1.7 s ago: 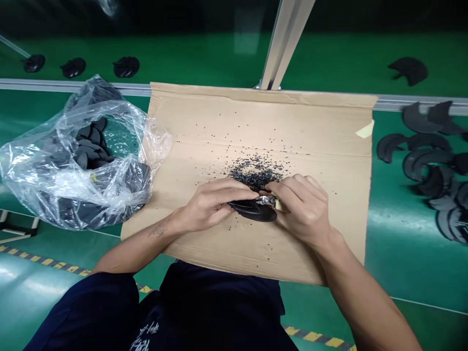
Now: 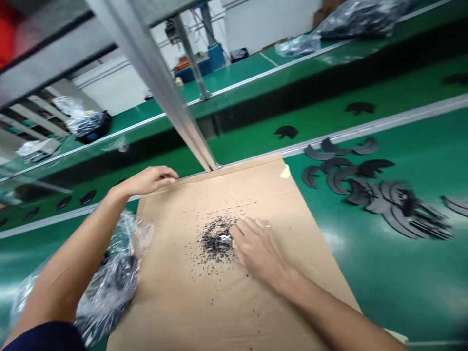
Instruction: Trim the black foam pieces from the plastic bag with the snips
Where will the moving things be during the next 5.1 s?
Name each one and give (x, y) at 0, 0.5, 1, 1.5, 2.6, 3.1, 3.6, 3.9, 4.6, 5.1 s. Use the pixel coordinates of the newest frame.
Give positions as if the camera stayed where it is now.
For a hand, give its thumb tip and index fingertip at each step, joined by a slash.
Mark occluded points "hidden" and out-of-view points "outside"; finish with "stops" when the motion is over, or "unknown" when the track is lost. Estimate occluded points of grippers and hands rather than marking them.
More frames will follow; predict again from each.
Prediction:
metal snips with cream handles: (227, 240) (228, 242) (253, 224) (227, 237) (225, 238) (225, 247) (225, 263) (224, 262) (225, 257) (218, 258)
curved black foam piece: (286, 132) (286, 137) (232, 199) (223, 229) (218, 245) (216, 246) (214, 254) stops
left hand: (179, 180)/(182, 179) (285, 145)/(287, 143) (222, 193)/(221, 196) (107, 235)/(104, 238) (198, 245)/(196, 229) (198, 248)/(204, 233) (195, 261)/(198, 243) (192, 262)/(197, 247) (196, 264)/(198, 245) (184, 254)/(208, 245)
right hand: (238, 236)/(233, 238) (241, 240)/(236, 238) (234, 223)/(235, 207) (210, 238)/(214, 233) (206, 239)/(219, 241) (209, 246)/(212, 241) (214, 255)/(205, 255) (214, 256)/(205, 257) (211, 256)/(204, 257) (207, 255)/(199, 258)

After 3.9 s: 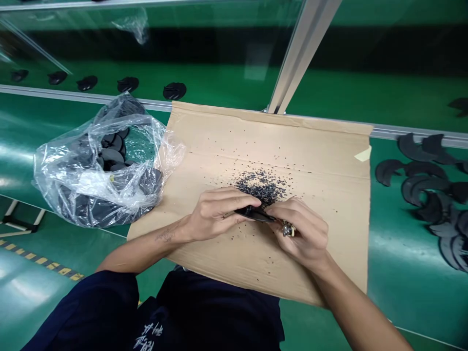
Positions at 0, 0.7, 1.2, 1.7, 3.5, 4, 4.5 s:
metal snips with cream handles: (288, 229) (290, 225) (287, 223) (280, 217) (276, 205) stops
curved black foam piece: (257, 214) (255, 212) (247, 215) (243, 210) (238, 211) (246, 194) (239, 191)
left hand: (256, 216)/(266, 203) (259, 219)/(266, 202) (253, 205)/(267, 203) (261, 200)/(268, 205) (256, 203)/(260, 197) (259, 201)/(266, 186) (253, 194)/(258, 181)
right hand: (270, 217)/(265, 215) (266, 215)/(264, 214) (265, 213)/(262, 214) (260, 210)/(257, 209) (256, 197)/(258, 203) unknown

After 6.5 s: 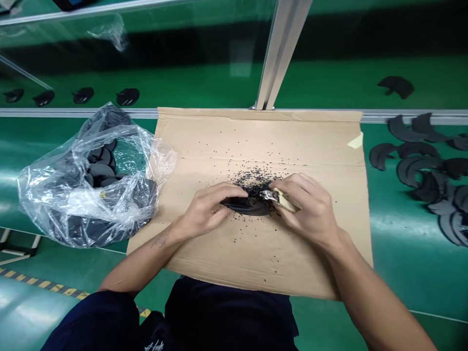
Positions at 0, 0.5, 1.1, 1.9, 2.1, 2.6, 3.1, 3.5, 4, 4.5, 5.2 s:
metal snips with cream handles: (275, 198) (266, 206) (277, 194) (264, 198) (262, 205) (274, 202) (302, 185) (279, 184) (293, 189) (285, 195) (281, 201)
curved black foam piece: (247, 206) (249, 211) (237, 191) (160, 106) (150, 95) stops
curved black foam piece: (396, 86) (396, 86) (396, 86) (396, 86) (396, 86) (375, 97) (267, 162) (254, 181) (261, 191) (257, 197) (253, 198)
black foam disc: hidden hidden hidden hidden hidden hidden hidden hidden (179, 165) (229, 192) (240, 195)
left hand: (229, 201)/(249, 194) (237, 206)/(254, 201) (217, 187)/(233, 180) (225, 114)/(220, 116) (337, 136)/(329, 138) (380, 92)/(380, 96) (263, 159)/(260, 158) (144, 159)/(141, 154) (168, 166)/(180, 154) (238, 192)/(239, 174) (242, 192)/(240, 178)
right hand: (274, 193)/(266, 189) (268, 196)/(264, 192) (277, 190)/(271, 187) (273, 200)/(270, 194) (271, 205)/(269, 198) (288, 197)/(280, 190) (278, 181)/(282, 161) (256, 182)/(265, 185) (266, 189)/(277, 195) (263, 195)/(271, 199) (257, 198)/(264, 196)

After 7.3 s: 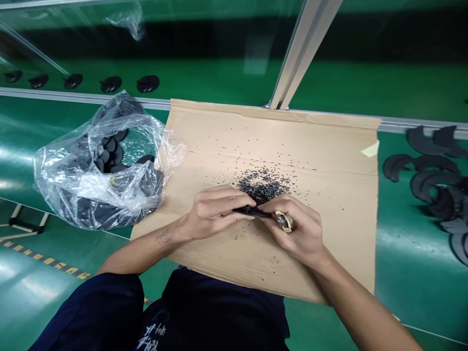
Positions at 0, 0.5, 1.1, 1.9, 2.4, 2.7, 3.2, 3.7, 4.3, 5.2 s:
metal snips with cream handles: (283, 220) (283, 219) (280, 222) (286, 211) (270, 211) (267, 212) (276, 208) (295, 219) (272, 211) (282, 199)
curved black foam piece: (254, 212) (249, 210) (245, 220) (251, 204) (249, 210) (248, 211) (248, 206) (253, 203) (255, 217) (197, 78)
left hand: (252, 213)/(266, 202) (257, 218)/(264, 198) (252, 211)/(258, 209) (250, 209)/(262, 194) (249, 214)/(268, 203) (247, 215)/(267, 204) (250, 211)/(261, 198) (240, 198)/(259, 193) (242, 206)/(267, 204) (189, 70)/(188, 68)
right hand: (265, 213)/(262, 213) (260, 213)/(261, 212) (256, 220)/(260, 218) (266, 207)/(263, 200) (273, 200)/(267, 198) (274, 202)/(266, 208) (269, 202)/(263, 199) (270, 212)/(265, 208) (275, 200)/(268, 197) (281, 193)/(280, 193)

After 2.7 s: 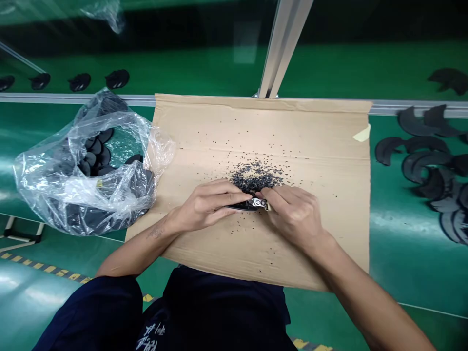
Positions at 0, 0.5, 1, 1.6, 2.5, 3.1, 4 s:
metal snips with cream handles: (261, 204) (270, 199) (288, 209) (266, 203) (276, 189) (268, 191) (309, 194)
curved black foam piece: (244, 205) (243, 200) (248, 196) (252, 210) (181, 68) (136, 78) (136, 78)
curved black foam piece: (448, 79) (448, 79) (448, 79) (448, 79) (448, 79) (448, 79) (457, 63)
left hand: (241, 209)/(259, 196) (243, 204)/(253, 190) (233, 192)/(251, 185) (235, 200)/(259, 195) (170, 61)/(169, 58) (193, 96)/(196, 96) (390, 71)/(382, 78)
right hand: (267, 193)/(260, 200) (262, 193)/(256, 191) (263, 204)/(257, 200) (269, 191)/(262, 189) (273, 184)/(273, 183) (282, 190)/(272, 184) (325, 186)/(311, 170)

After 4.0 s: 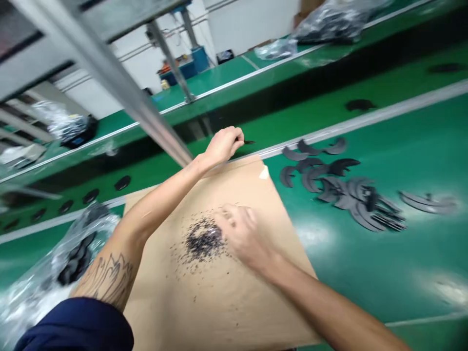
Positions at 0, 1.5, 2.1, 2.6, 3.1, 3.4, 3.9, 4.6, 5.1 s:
metal snips with cream handles: (218, 232) (198, 233) (195, 237) (191, 250) (188, 254) (188, 246) (196, 250) (188, 271) (196, 248)
curved black foam piece: (245, 142) (175, 248) (172, 247) (167, 250) (161, 257) (159, 252) (169, 259) (170, 253) (170, 259)
black foam disc: hidden (155, 237) (168, 248) hidden hidden hidden hidden hidden hidden
left hand: (241, 143)/(242, 146) (149, 234)/(150, 230) (169, 240)/(174, 227) (170, 249)/(171, 236) (164, 260)/(165, 247) (162, 254)/(163, 237) (171, 263)/(172, 253) (170, 247)/(179, 240) (168, 255)/(177, 246)
right hand: (227, 222)/(214, 214) (178, 236)/(192, 233) (176, 241)/(188, 240) (177, 247)/(181, 247) (178, 254)/(173, 254) (176, 249)/(177, 245) (194, 243)/(191, 244) (181, 262)/(176, 261) (196, 239)/(189, 236)

